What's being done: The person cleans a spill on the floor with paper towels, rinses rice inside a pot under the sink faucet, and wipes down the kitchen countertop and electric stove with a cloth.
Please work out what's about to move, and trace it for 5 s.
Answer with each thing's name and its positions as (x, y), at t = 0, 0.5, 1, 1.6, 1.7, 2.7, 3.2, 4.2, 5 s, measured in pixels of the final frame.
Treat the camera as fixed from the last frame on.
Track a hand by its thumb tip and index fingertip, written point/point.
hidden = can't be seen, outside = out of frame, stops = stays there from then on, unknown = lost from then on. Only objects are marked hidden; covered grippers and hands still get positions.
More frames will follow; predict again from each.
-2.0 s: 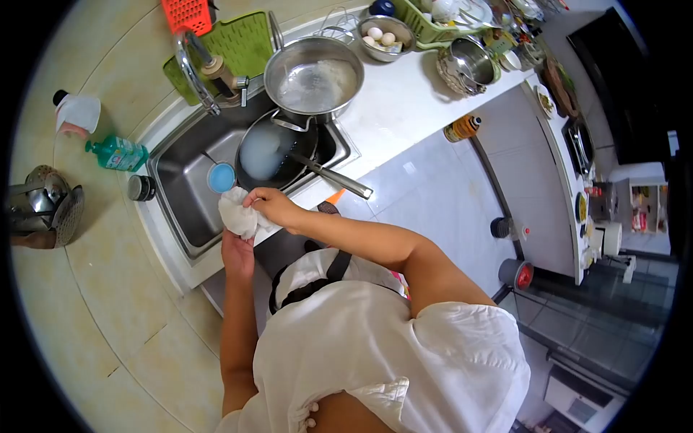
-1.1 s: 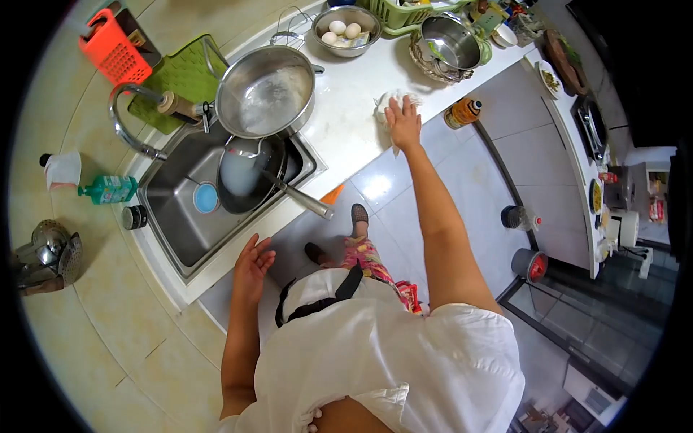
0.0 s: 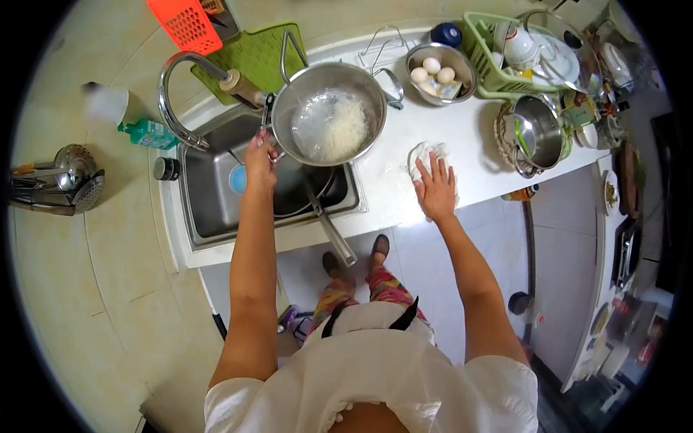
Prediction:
white cleaning cloth: (430, 165) (443, 157) (427, 171) (427, 171) (427, 171) (445, 155) (461, 166) (491, 187) (530, 193)
steel pot with rice: (328, 114) (334, 118) (334, 120) (348, 117) (352, 115) stops
thin metal faucet spout: (287, 48) (287, 48) (287, 48) (303, 35) (306, 34) (315, 51) stops
left hand: (269, 147)/(266, 133) (281, 155)/(278, 146) (291, 158)/(285, 151) (326, 174)/(311, 162) (334, 173)/(319, 160) (320, 174)/(324, 164) (324, 173)/(329, 164) (328, 181)/(335, 177) (333, 207)/(334, 199)
right hand: (418, 181)/(419, 159) (431, 171)/(434, 150) (318, 64)/(339, 58) (321, 51)/(318, 41) (326, 49)/(321, 40) (422, 161)/(427, 140) (438, 172)/(440, 152) (469, 180)/(482, 169) (504, 193)/(515, 182)

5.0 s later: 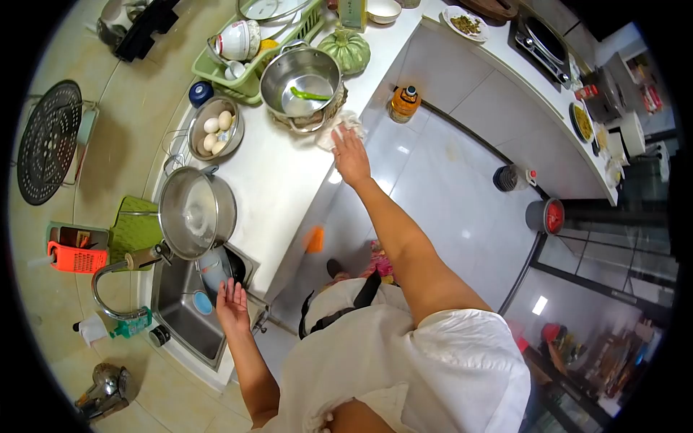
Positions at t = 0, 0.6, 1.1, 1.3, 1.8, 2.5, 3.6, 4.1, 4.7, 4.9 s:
white cleaning cloth: (340, 131) (362, 122) (341, 167) (302, 154) (310, 168) (266, 210) (268, 201) stops
left hand: (220, 288)/(223, 280) (307, 219)/(305, 214) (330, 178)/(326, 152) (294, 168)/(289, 147) (315, 174)/(307, 160) (285, 214)/(272, 204) (303, 192)/(278, 187) (413, 351)/(411, 349) (500, 427)/(498, 428) (517, 426)/(518, 426)
right hand: (335, 149)/(334, 131) (358, 132)/(353, 126) (338, 158)/(327, 160) (372, 164)/(364, 164) (442, 192)/(438, 194) (400, 195)/(397, 195) (334, 212)/(331, 212) (371, 267)/(369, 266) (430, 316)/(423, 314) (444, 330)/(438, 327)

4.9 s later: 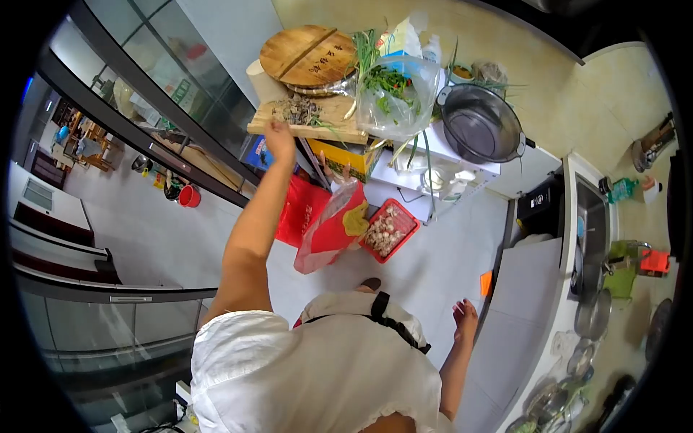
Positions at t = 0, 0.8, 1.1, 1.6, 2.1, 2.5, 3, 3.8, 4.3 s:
beige paper towel roll: (263, 81) (260, 74) (258, 70) (249, 78) (238, 84) (221, 119) (300, 225) (300, 215) (305, 219)
beige paper towel sheet: hidden hidden hidden hidden hidden hidden hidden (321, 255) (371, 301)
left hand: (282, 122)/(274, 119) (269, 83)/(243, 65) (271, 75)/(243, 58) (262, 81)/(243, 57) (251, 87)/(244, 58) (215, 122)/(211, 80) (286, 194)/(315, 186) (284, 184)/(319, 197) (281, 193)/(313, 212)
right hand: (468, 304)/(465, 300) (410, 324)/(410, 322) (365, 299)/(366, 298) (352, 281)/(354, 279) (343, 266)/(345, 264) (317, 243)/(325, 236) (314, 232)/(312, 224) (344, 272)/(354, 261) (410, 349)/(410, 347)

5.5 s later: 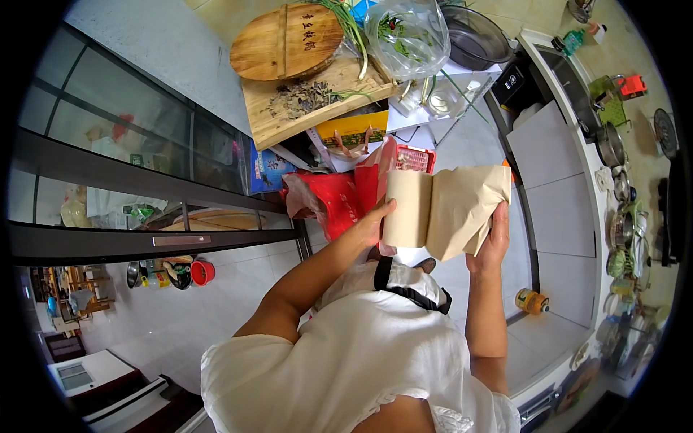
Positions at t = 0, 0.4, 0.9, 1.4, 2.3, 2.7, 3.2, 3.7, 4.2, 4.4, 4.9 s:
beige paper towel roll: (407, 209) (395, 211) (261, 141) (222, 81) outside outside outside (329, 11) (329, 11) (329, 11) hidden
beige paper towel sheet: (468, 208) (453, 235) (474, 247) (490, 249) (496, 274) (497, 277) (497, 296) (501, 299) (493, 320) (491, 329) (511, 322)
left hand: (393, 199)/(406, 193) (396, 201)/(381, 171) (257, 143)/(211, 141) (228, 75)/(180, 83) (325, 5)/outside (322, 3)/outside (321, 11)/outside (437, 81)/(422, 49) (500, 319)/(499, 315) (500, 327)/(499, 323) (521, 319)/(508, 320)
right hand: (504, 203)/(487, 184) (480, 204)/(452, 202) (503, 217)/(485, 217) (525, 225)/(509, 218) (529, 271)/(516, 256) (528, 277)/(519, 260) (525, 295)/(520, 282) (517, 309)/(512, 300) (500, 325)/(497, 317) (495, 352)/(499, 353) (506, 328)/(509, 326)

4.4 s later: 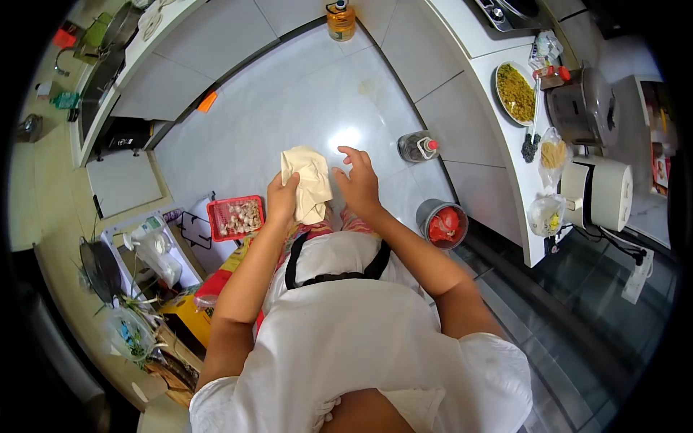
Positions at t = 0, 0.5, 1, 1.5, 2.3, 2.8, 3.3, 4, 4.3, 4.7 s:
beige paper towel sheet: (306, 184) (316, 112) (374, 86) (388, 98) (382, 69) (361, 81) (363, 84) (368, 89) (371, 96) (375, 91)
left hand: (298, 173)/(299, 167) (306, 101)/(320, 111) (304, 91)/(307, 95) (323, 76)/(323, 74) (322, 65)/(326, 68) (326, 65)/(331, 68) stops
right hand: (338, 169)/(343, 154) (324, 119)/(324, 110) (386, 91)/(388, 90) (386, 100)/(390, 96) (380, 73)/(379, 71) (354, 87)/(354, 89) (358, 91)/(359, 89) (365, 97)/(364, 95) (369, 102)/(368, 100) (380, 91)/(380, 89)

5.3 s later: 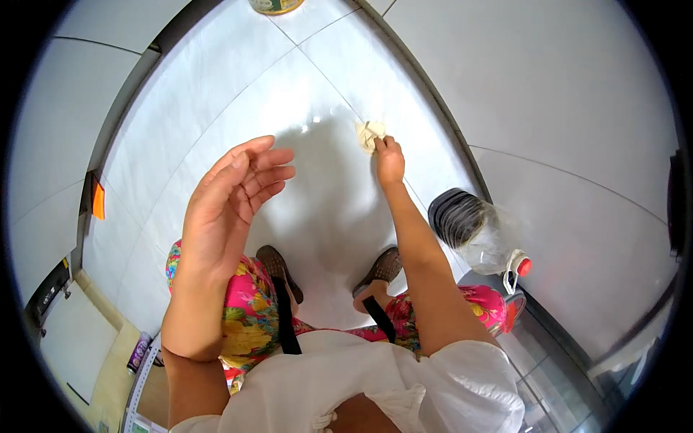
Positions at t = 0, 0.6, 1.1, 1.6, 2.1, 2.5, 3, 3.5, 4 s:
beige paper towel sheet: (370, 135) (383, 87) (358, 140) (365, 69) (358, 143) (329, 117) (368, 111) (363, 79) (362, 114)
left hand: (239, 155)/(273, 142) (226, 165)/(260, 151) unknown
right hand: (380, 149)/(376, 141) (389, 100)/(390, 89) (369, 148)/(363, 140) (376, 76)/(371, 69) (369, 142)/(364, 141) (346, 123)/(341, 120) (380, 115)/(376, 112) (377, 88)/(372, 83) (373, 118)/(369, 115)

